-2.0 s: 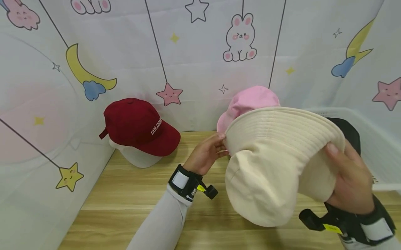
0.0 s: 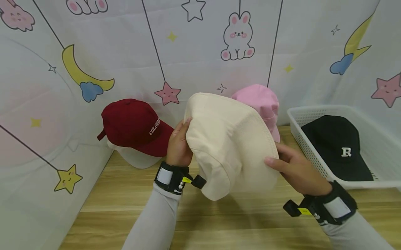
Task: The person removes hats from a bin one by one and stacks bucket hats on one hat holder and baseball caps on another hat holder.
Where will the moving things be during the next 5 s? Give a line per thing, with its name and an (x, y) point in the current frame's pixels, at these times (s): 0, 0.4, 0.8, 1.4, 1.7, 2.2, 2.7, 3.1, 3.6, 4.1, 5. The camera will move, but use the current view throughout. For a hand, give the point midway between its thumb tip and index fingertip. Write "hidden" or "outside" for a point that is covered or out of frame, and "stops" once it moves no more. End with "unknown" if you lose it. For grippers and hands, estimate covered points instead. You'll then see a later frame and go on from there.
cream bucket hat: (230, 144) (221, 138) (226, 136) (237, 127) (245, 121) (248, 116) (252, 101) (252, 89) (253, 89) (253, 93) (255, 99)
left hand: (189, 117) (182, 116) (184, 116) (191, 116) (197, 112) (202, 112) (204, 107) (205, 100) (207, 96) (210, 99) (212, 103)
right hand: (255, 151) (249, 164) (256, 155) (269, 136) (277, 127) (281, 115) (283, 101) (283, 91) (285, 86) (281, 89) (282, 94)

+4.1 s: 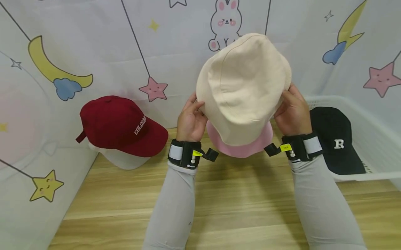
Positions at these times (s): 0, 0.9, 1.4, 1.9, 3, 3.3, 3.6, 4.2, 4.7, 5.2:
cream bucket hat: (243, 87) (246, 93) (245, 95) (243, 99) (243, 105) (242, 107) (241, 109) (241, 114) stops
left hand: (198, 94) (200, 98) (202, 102) (202, 107) (205, 111) (206, 112) (206, 116) (209, 120) (210, 122) (206, 121)
right hand: (273, 82) (274, 87) (272, 93) (269, 98) (268, 106) (267, 109) (265, 110) (259, 114) (260, 116) (263, 115)

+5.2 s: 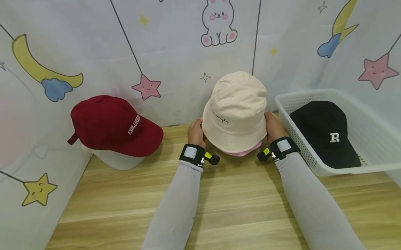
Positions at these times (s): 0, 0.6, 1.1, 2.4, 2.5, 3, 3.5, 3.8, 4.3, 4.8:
left hand: (201, 118) (201, 118) (192, 112) (178, 111) (176, 111) (178, 113) (176, 120) (174, 124) (174, 127) (175, 127)
right hand: (258, 111) (260, 114) (264, 109) (266, 99) (266, 99) (266, 97) (265, 97) (269, 100) (275, 102) (285, 101)

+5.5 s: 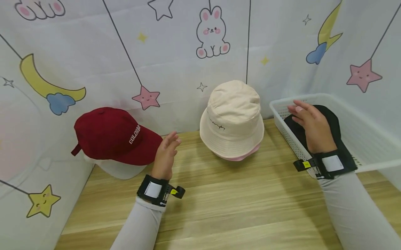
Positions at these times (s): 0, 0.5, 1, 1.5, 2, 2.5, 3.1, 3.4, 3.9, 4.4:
right hand: (289, 104) (296, 106) (298, 109) (306, 112) (318, 109) (325, 107) (320, 108) (318, 111) (313, 116) (316, 117)

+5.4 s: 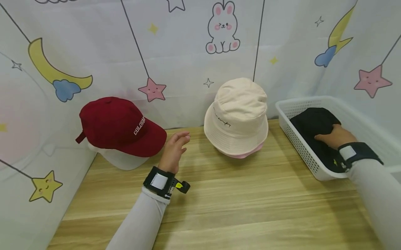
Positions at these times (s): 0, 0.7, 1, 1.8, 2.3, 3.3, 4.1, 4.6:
black baseball cap with white R: (320, 135) (320, 135) (320, 135) (319, 134) (320, 127) (324, 110) (316, 103) (306, 97)
left hand: (185, 133) (186, 134) (188, 135) (195, 141) (193, 141) (192, 139) (191, 138) (190, 136)

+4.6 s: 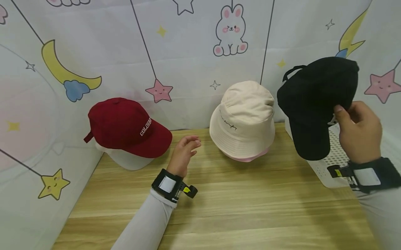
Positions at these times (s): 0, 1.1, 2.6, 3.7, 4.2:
black baseball cap with white R: (316, 103) (297, 110) (268, 131) (247, 136) (232, 126)
left hand: (195, 138) (208, 139) (248, 169) (243, 170) (229, 159)
right hand: (333, 109) (309, 118) (284, 135) (274, 137) (268, 135)

